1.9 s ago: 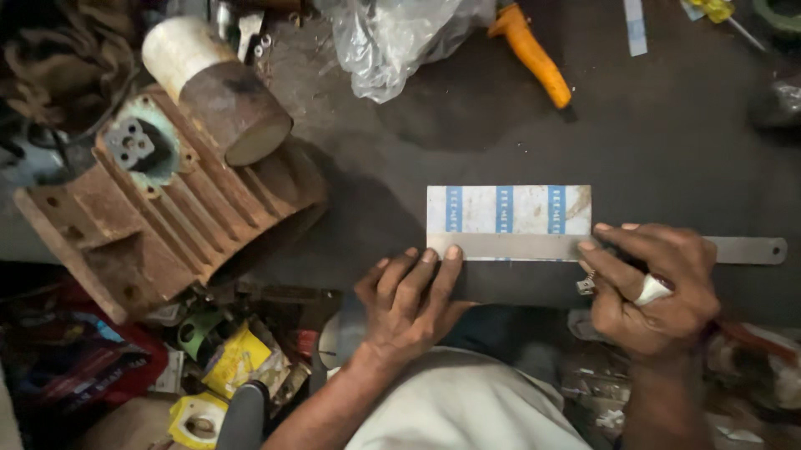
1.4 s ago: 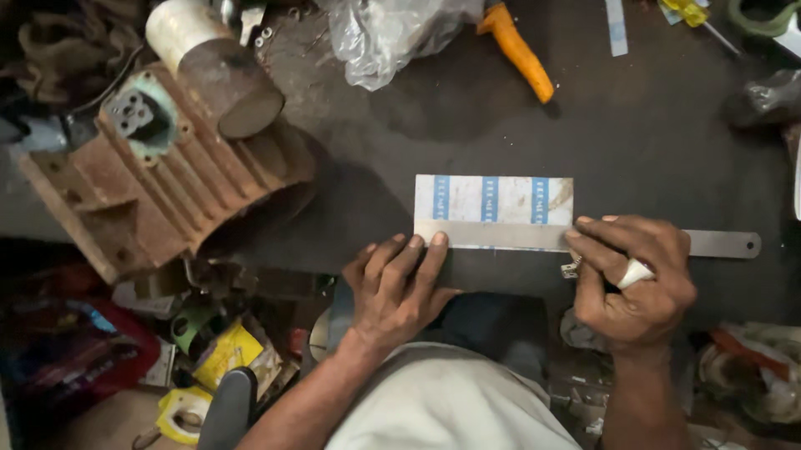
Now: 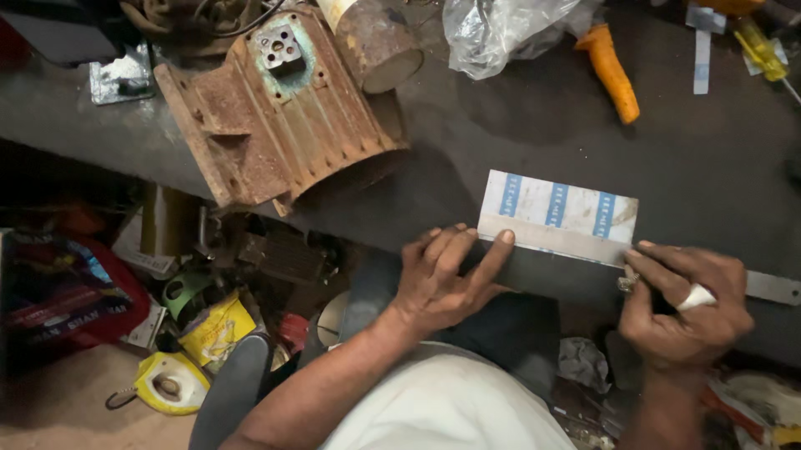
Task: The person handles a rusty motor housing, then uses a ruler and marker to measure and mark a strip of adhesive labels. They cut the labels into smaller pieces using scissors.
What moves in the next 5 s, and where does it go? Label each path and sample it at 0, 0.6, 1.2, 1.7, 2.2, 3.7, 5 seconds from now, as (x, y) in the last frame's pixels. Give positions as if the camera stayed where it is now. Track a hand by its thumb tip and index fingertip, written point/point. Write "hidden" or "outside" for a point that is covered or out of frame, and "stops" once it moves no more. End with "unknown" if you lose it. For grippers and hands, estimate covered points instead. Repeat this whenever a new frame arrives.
small dark marker: (626, 283) (628, 284) (630, 280) (695, 262) (600, 224) (601, 227) hidden
left hand: (517, 285)/(508, 239) (514, 284)/(504, 235) (513, 280)/(504, 231) (513, 275)/(501, 229) (514, 280)/(502, 230) (520, 277)/(513, 228) (530, 292)/(510, 218)
right hand: (650, 276)/(634, 259) (651, 266)/(634, 256) (646, 254)/(633, 250) (660, 237)/(668, 233) (584, 228)/(585, 208) (583, 223)/(582, 208) (637, 250)/(647, 248)

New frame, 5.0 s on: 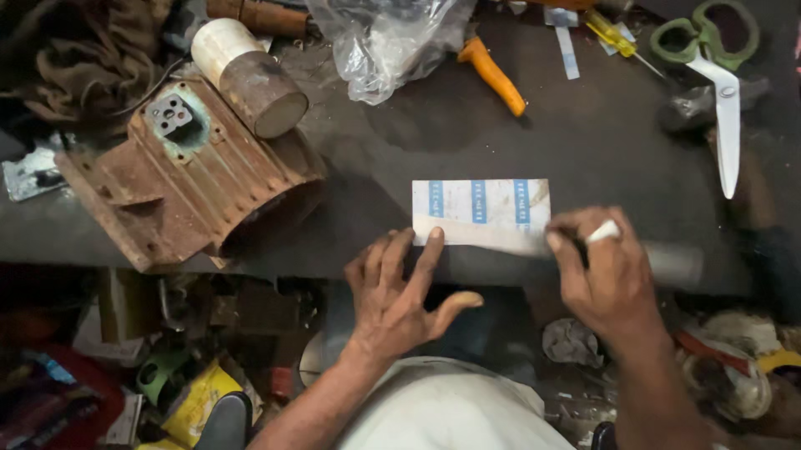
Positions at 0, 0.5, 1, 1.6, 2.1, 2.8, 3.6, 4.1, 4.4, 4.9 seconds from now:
steel ruler: (558, 246) (479, 295) (481, 293) (477, 289) (478, 288) (477, 283) (533, 145) (523, 125) stops
white and blue label strip: (481, 214) (481, 214) (481, 214) (481, 214) (481, 214) (481, 214) (481, 214) (481, 214) (481, 214) (503, 229)
green-handled scissors: (721, 80) (721, 80) (721, 80) (721, 80) (721, 80) (721, 80) (721, 80) outside outside (674, 198)
small dark marker: hidden (503, 337) (505, 287) (508, 213) (503, 211) hidden hidden hidden hidden hidden
left hand: (476, 299)/(437, 237) (481, 241)/(467, 184) (482, 269)/(471, 186) (478, 267)/(470, 186) (475, 265)/(470, 182) (475, 262)/(472, 182) (465, 242)/(438, 175) (471, 253)/(444, 179) (478, 275)/(448, 188) (469, 284)/(466, 214)
right hand: (554, 237)/(560, 232) (494, 338)/(485, 332) (510, 329)/(508, 318) (501, 210)/(500, 199) (501, 206)/(499, 200) (498, 191)/(504, 195) (606, 155)/(621, 135) outside outside (664, 291)/(710, 274)

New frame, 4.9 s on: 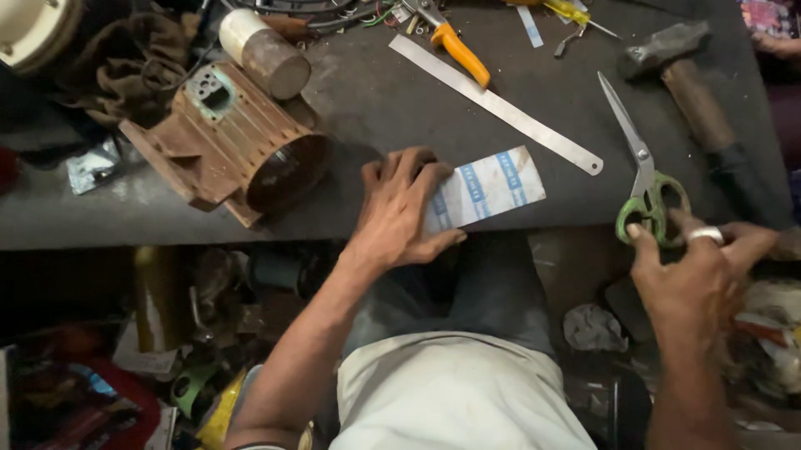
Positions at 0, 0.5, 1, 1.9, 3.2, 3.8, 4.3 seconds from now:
white and blue label strip: (482, 190) (501, 191) (537, 146) (538, 150) (530, 154) (484, 159) (417, 181)
green-handled scissors: (645, 162) (656, 226) (536, 265) (528, 228) (533, 210) (635, 151) (629, 114)
left hand: (455, 243)/(447, 177) (488, 233)/(477, 200) (515, 163)/(501, 132) (518, 165)/(499, 111) (518, 173)/(499, 115) (486, 179)/(428, 118) (418, 202)/(378, 159)
right hand: (641, 244)/(681, 223) (608, 283)/(622, 272) (524, 320)/(522, 311) (504, 270)/(506, 259) (512, 255)/(519, 261) (622, 214)/(672, 191) (528, 196)/(524, 155)

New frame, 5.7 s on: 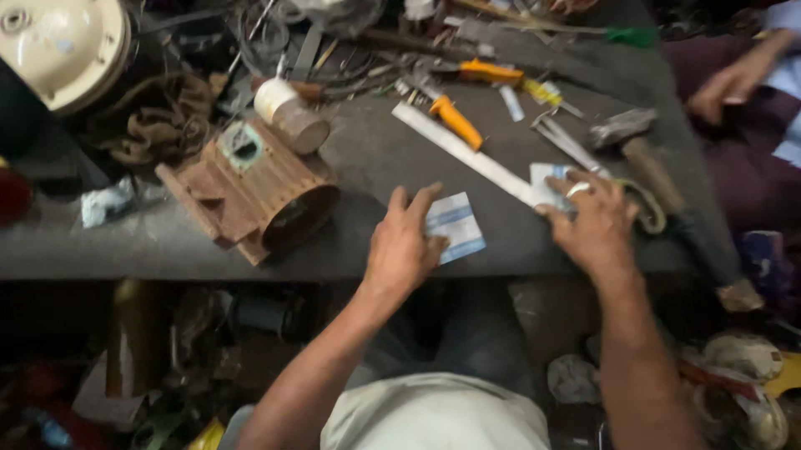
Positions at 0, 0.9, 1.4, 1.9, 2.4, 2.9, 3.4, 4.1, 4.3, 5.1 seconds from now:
steel ruler: (483, 165) (483, 165) (476, 169) (503, 214) (544, 245) (539, 246) (539, 246) (542, 240) (536, 235) (546, 242)
stained label offcut: (553, 185) (553, 165) stops
green-handled scissors: (596, 169) (596, 169) (596, 169) (596, 169) (608, 180) (563, 152) (564, 160) stops
left hand: (445, 241)/(437, 185) (437, 250)/(445, 235) (419, 264)/(436, 241) (420, 261)/(435, 243) (419, 266)/(435, 243) (426, 270)/(441, 245) (428, 270)/(438, 232) (432, 268)/(441, 236) (430, 267)/(439, 234) (471, 287)/(447, 245)
right hand: (543, 210)/(551, 181) (553, 217)/(546, 191) (540, 225)/(550, 202) (578, 239)/(559, 221) (622, 197)/(624, 170) (567, 134)/(554, 110) (436, 117)/(422, 105) (525, 247)/(525, 240) (530, 251)/(523, 241) (527, 269)/(528, 264)

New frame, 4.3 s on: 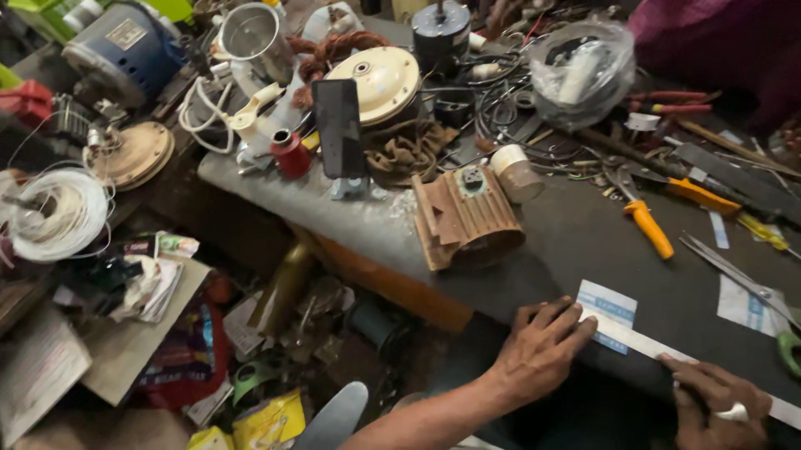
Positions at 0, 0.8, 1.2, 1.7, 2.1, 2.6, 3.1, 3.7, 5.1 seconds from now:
steel ruler: (701, 369) (715, 382) (718, 384) (713, 383) (706, 384) (701, 379) (707, 381) stops
small dark marker: hidden (677, 404) (691, 411) (691, 413) (694, 420) (691, 405) (626, 334) (617, 339) (657, 328)
left hand: (567, 344)/(591, 318) (601, 385)/(594, 332) (603, 392)/(596, 338) (602, 391)/(588, 337) (599, 392)/(590, 339) (599, 394)/(588, 341) (597, 389)/(586, 338) (577, 368)/(589, 340) (582, 372)/(589, 339)
right hand: (680, 385)/(676, 369) (679, 398)/(683, 394) (689, 401)/(694, 400) (689, 404)/(694, 405) (693, 412)/(704, 409) (693, 399)/(699, 394) (618, 332)/(617, 319) (607, 337)/(607, 325) (640, 321)/(641, 315)

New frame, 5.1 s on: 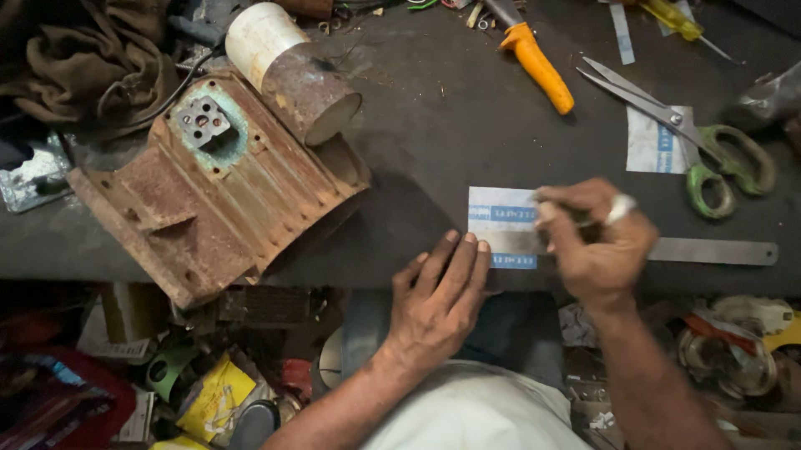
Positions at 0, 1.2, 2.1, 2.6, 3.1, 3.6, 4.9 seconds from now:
small dark marker: (559, 209) (533, 232) (534, 236) (605, 205) (549, 237) (549, 237) (510, 232)
right hand: (537, 205)/(537, 198) (520, 232)/(513, 218) (514, 231)/(511, 222) (584, 202)/(580, 187) (537, 235)/(534, 222) (533, 233)/(531, 222) (497, 230)/(491, 218)

